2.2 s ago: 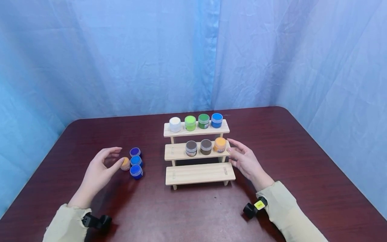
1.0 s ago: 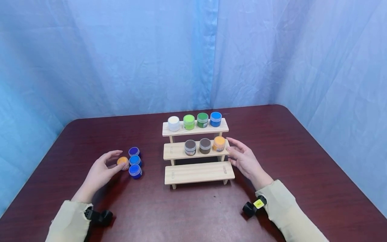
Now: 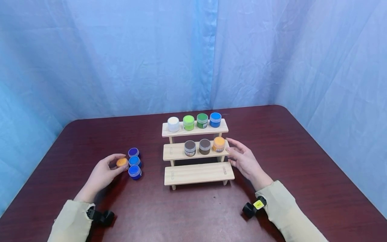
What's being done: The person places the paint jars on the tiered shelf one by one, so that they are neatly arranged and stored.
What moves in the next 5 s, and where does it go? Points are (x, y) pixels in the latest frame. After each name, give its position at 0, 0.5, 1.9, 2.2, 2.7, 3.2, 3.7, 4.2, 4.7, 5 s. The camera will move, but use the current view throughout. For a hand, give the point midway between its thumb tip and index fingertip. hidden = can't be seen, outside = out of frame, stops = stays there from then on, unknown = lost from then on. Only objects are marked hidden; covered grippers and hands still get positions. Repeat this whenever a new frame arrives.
orange paint jar: (122, 164) (122, 165) (118, 159) (117, 157) (118, 156) (120, 153) (128, 148) (138, 143) (148, 141) (153, 141)
left hand: (131, 160) (131, 161) (125, 154) (123, 152) (123, 151) (125, 149) (133, 144) (143, 138) (154, 137) (159, 137)

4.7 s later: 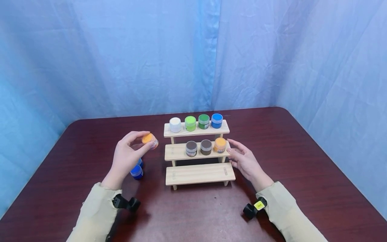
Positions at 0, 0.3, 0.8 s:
orange paint jar: (150, 141) (155, 141) (160, 143)
left hand: (156, 137) (161, 137) (167, 139)

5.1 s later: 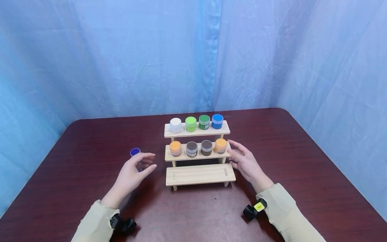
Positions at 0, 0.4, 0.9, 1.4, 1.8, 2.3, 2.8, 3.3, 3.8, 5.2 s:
royal blue paint jar: hidden (138, 173) (138, 173) (138, 173) (138, 173) (137, 172) (138, 174) (137, 175) (139, 176) (147, 162)
left hand: (160, 160) (149, 160) (141, 162) (140, 165) (141, 168) (142, 170) (141, 171) (142, 172) (143, 173) (152, 160)

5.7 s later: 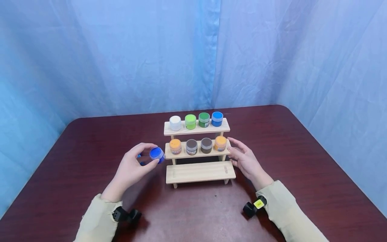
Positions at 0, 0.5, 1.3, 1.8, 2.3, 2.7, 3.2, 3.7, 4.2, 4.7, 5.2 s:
royal blue paint jar: (157, 155) (172, 154) (204, 158) (217, 161) (222, 166) stops
left hand: (162, 153) (177, 152) (209, 157) (222, 160) (227, 164) (227, 167) (225, 167) (225, 165) (225, 165) (223, 162) (219, 161)

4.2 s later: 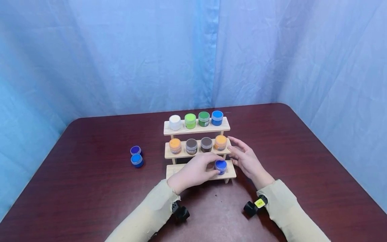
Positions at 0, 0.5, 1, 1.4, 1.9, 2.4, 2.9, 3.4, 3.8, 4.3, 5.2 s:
left hand: (225, 164) (223, 161) (219, 161) (209, 163) (193, 162) (169, 156) (152, 151) (144, 151) (142, 153) (141, 155) (144, 158)

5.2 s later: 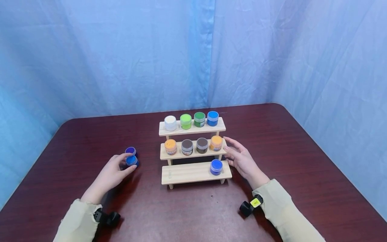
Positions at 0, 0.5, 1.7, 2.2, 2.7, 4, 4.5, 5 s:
sky blue paint jar: (132, 161) (132, 164) (133, 167) (135, 164) (137, 161) (151, 153) (160, 151) (164, 151)
left hand: (139, 160) (138, 162) (139, 163) (139, 160) (141, 157) (156, 150) (165, 149) (170, 149)

